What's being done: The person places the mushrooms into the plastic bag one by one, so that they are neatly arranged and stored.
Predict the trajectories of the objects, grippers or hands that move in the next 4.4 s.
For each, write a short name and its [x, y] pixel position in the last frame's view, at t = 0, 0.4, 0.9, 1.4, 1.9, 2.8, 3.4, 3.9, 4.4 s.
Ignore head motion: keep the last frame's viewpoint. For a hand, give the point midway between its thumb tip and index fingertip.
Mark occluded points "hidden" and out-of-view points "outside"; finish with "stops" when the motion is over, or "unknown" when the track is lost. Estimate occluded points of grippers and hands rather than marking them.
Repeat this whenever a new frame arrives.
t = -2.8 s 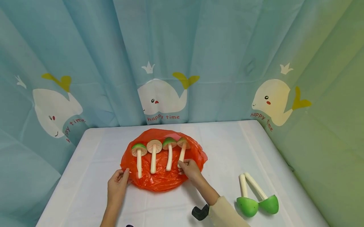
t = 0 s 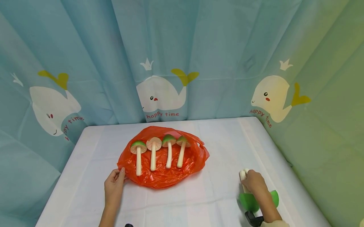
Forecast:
large green-capped mushroom: hidden [245, 193] [225, 175] [202, 171] [175, 168] [149, 162] [145, 168] stops

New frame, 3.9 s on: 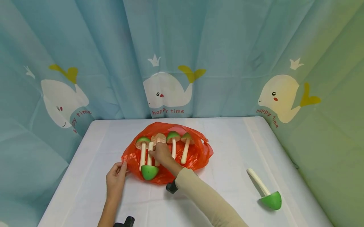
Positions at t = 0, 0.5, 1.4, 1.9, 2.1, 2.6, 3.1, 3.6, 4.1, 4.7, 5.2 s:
large green-capped mushroom: [266, 192] [266, 192] [266, 192] [266, 192] [266, 192] [264, 190] [259, 188] [232, 175] [200, 167] [170, 156] [168, 159]
right hand: [151, 154] [151, 153] [200, 155] [251, 168] [259, 173] [259, 177] [256, 176] [236, 162] [203, 156] [173, 144] [169, 149]

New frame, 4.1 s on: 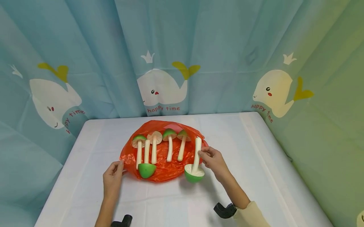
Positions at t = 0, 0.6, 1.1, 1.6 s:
large green-capped mushroom: [196, 164] [166, 154] [164, 158] [164, 159]
right hand: [199, 153] [169, 142] [165, 147] [165, 148]

